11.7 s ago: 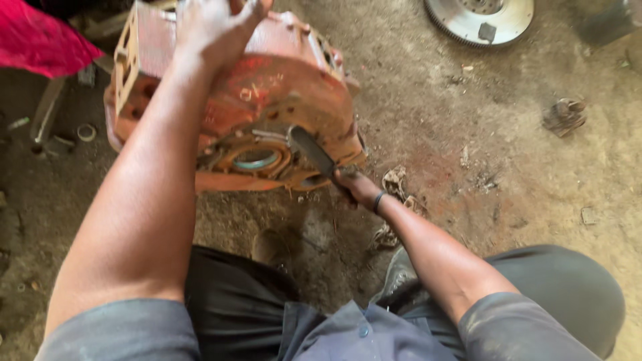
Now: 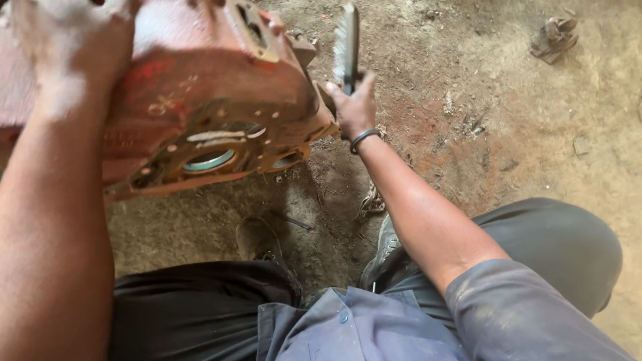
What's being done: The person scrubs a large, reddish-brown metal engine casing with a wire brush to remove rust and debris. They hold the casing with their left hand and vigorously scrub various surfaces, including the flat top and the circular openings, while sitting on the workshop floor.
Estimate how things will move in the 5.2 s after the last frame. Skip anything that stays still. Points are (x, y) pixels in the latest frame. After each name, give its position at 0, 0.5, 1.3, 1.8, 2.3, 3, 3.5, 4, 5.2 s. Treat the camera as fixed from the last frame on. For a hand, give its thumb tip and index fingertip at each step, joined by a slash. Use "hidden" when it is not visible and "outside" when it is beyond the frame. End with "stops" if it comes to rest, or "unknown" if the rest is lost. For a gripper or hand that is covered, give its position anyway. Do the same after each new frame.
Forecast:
reddish-brown metal engine casing: (166, 90) (180, 110) (183, 112) hidden hidden hidden hidden hidden (191, 80)
wire brush: (349, 62) (332, 49) (343, 49) (306, 62) (309, 62) (299, 81) (303, 65) (302, 57) (323, 85)
left hand: (124, 3)/outside (107, 42)/(68, 33) (94, 48)/(67, 36) unknown
right hand: (330, 78)/(364, 67) (325, 67)/(333, 54) (333, 62)/(345, 55) (308, 80)/(318, 33) (318, 112)/(327, 32) (315, 136)/(318, 60) (317, 108)/(316, 32) (314, 92)/(306, 20) (343, 145)/(344, 76)

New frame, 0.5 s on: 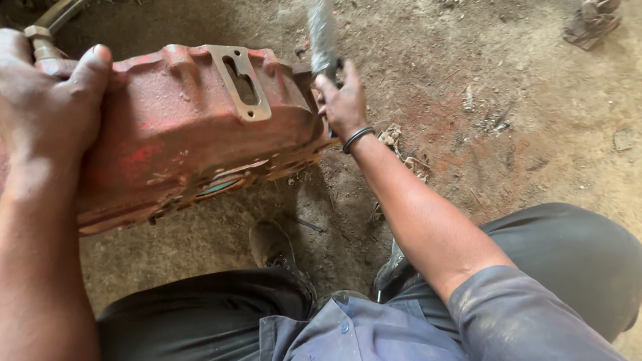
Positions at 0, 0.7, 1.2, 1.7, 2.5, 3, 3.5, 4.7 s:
reddish-brown metal engine casing: (171, 135) (173, 137) hidden hidden hidden hidden hidden (178, 105)
wire brush: (326, 55) (338, 53) (293, 80) (296, 81) (289, 98) (293, 79) (292, 69) (314, 101)
left hand: (89, 76)/(51, 71) (76, 85)/(50, 74) unknown
right hand: (319, 75)/(327, 59) (328, 68)/(341, 58) (296, 99)/(305, 47) (310, 130)/(312, 50) (309, 153)/(307, 75) (310, 122)/(304, 44) (307, 104)/(294, 31) (339, 162)/(335, 92)

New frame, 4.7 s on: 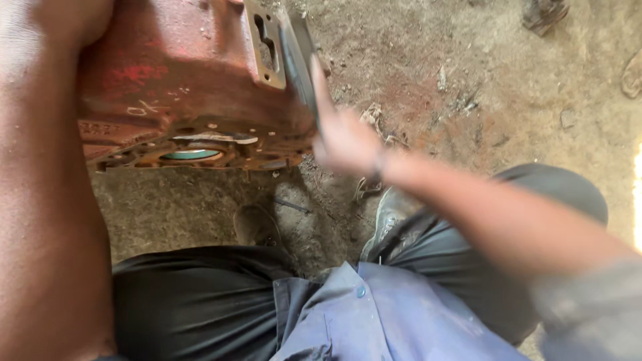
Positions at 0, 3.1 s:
wire brush: (305, 75) (327, 139)
left hand: (106, 45)/(86, 41) outside
right hand: (330, 138)/(327, 65) (326, 179)/(346, 117)

